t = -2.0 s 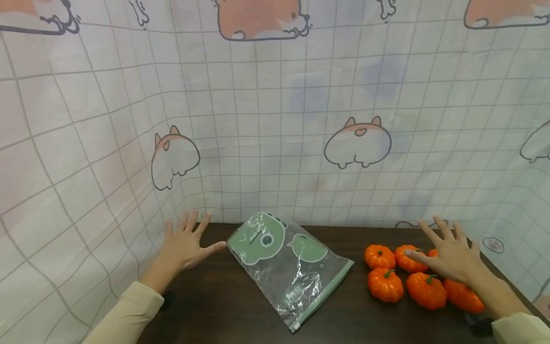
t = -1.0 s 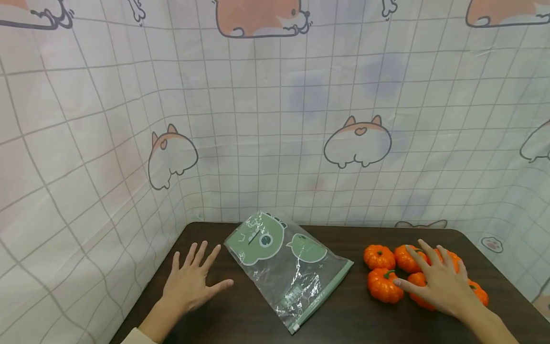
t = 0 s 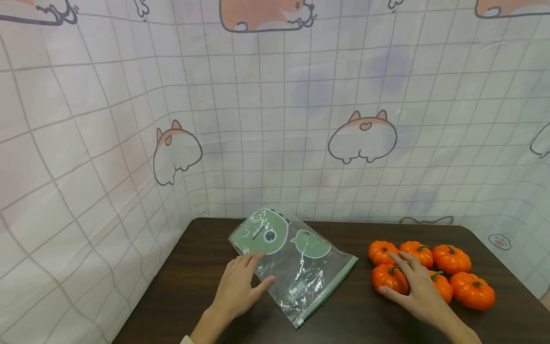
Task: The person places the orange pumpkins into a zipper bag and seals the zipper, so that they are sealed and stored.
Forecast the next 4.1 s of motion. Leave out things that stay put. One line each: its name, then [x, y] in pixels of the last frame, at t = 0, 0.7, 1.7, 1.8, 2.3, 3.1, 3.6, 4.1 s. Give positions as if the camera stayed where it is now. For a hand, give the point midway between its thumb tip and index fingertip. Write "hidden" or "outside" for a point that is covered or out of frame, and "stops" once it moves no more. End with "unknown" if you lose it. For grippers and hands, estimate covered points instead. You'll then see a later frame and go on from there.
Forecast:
clear zipper bag with green print: [291, 260] [291, 260] [291, 260] [290, 260] [290, 261] [288, 252] [288, 250] [288, 247]
small orange pumpkin: [388, 279] [385, 278] [380, 281] [379, 282] [380, 282] [365, 267] [352, 256] [344, 262]
left hand: [270, 260] [302, 281] [307, 303] [307, 304] [304, 303] [300, 284] [300, 283] [301, 271]
right hand: [379, 264] [373, 266] [371, 272] [371, 272] [371, 274] [358, 259] [347, 250] [340, 257]

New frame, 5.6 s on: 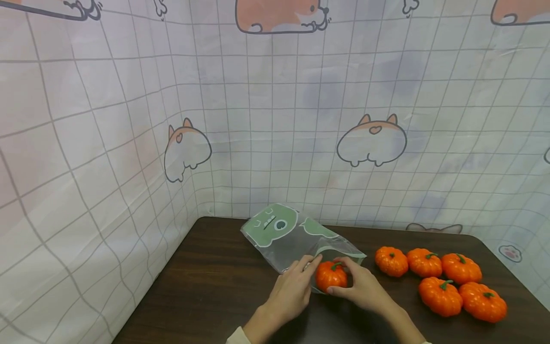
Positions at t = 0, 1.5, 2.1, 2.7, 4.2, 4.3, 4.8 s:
right hand: [327, 269] [342, 262] [374, 241] [382, 245] [374, 259] stops

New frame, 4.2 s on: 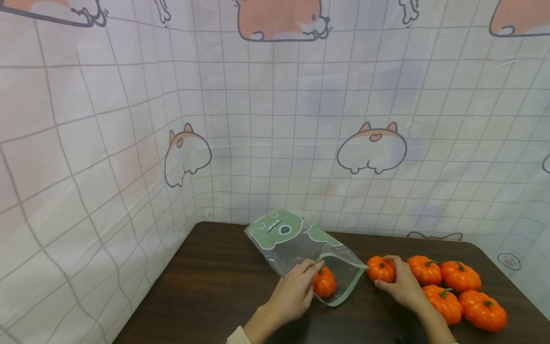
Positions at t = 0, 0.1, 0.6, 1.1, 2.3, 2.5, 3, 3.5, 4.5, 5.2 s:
small orange pumpkin: [382, 270] [381, 270] [382, 271] [381, 270] [386, 262] [385, 259] [377, 256] [365, 259] [342, 281] [338, 293]
right hand: [374, 266] [374, 266] [374, 266] [375, 267] [379, 258] [377, 256] [370, 251] [360, 254] [338, 276] [335, 287]

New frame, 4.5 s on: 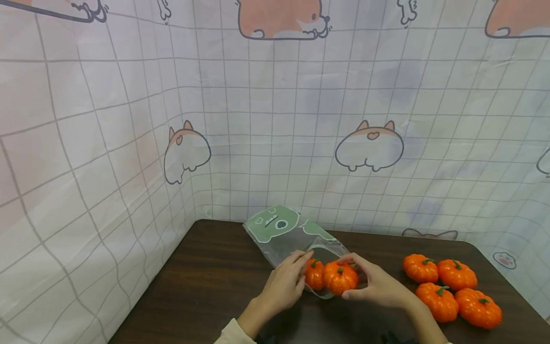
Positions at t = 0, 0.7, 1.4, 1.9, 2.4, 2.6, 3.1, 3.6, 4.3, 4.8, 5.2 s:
small orange pumpkin: [315, 274] [315, 274] [313, 268] [308, 263] [305, 259] [304, 258] [302, 256] [301, 256] [296, 254] stops
small orange pumpkin: [340, 277] [336, 289] [331, 285] [326, 283] [325, 282] [325, 281] [322, 281] [320, 282] stops
right hand: [336, 272] [333, 283] [327, 280] [323, 277] [322, 276] [322, 276] [323, 277] [321, 278] [320, 278] [326, 277] [350, 267]

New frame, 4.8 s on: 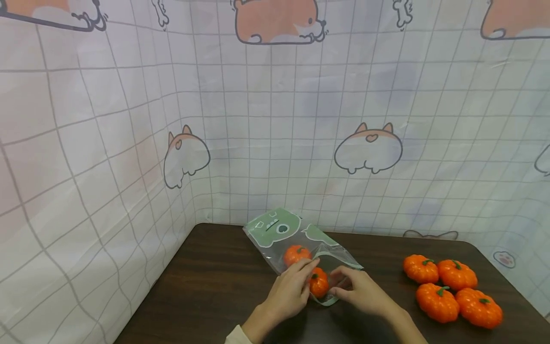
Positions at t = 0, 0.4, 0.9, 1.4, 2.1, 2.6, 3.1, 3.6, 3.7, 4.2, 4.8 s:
small orange pumpkin: [437, 303] [437, 303] [437, 303] [437, 303] [432, 302] [420, 305] [415, 305] [402, 299] [398, 299] [370, 293] [346, 281]
right hand: [327, 279] [351, 268] [400, 267] [433, 280] [426, 287] [413, 294] [408, 296] [395, 293] [392, 292] [365, 284] [341, 276]

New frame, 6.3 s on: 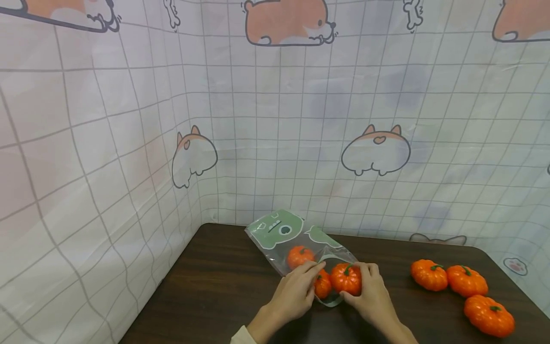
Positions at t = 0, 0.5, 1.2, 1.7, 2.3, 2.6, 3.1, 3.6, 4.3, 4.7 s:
small orange pumpkin: [346, 279] [342, 280] [336, 276] [336, 275] [331, 268] stops
right hand: [343, 275] [338, 275] [335, 275] [336, 272] [332, 276] [338, 275] [376, 245] [403, 248] [426, 250] [424, 258]

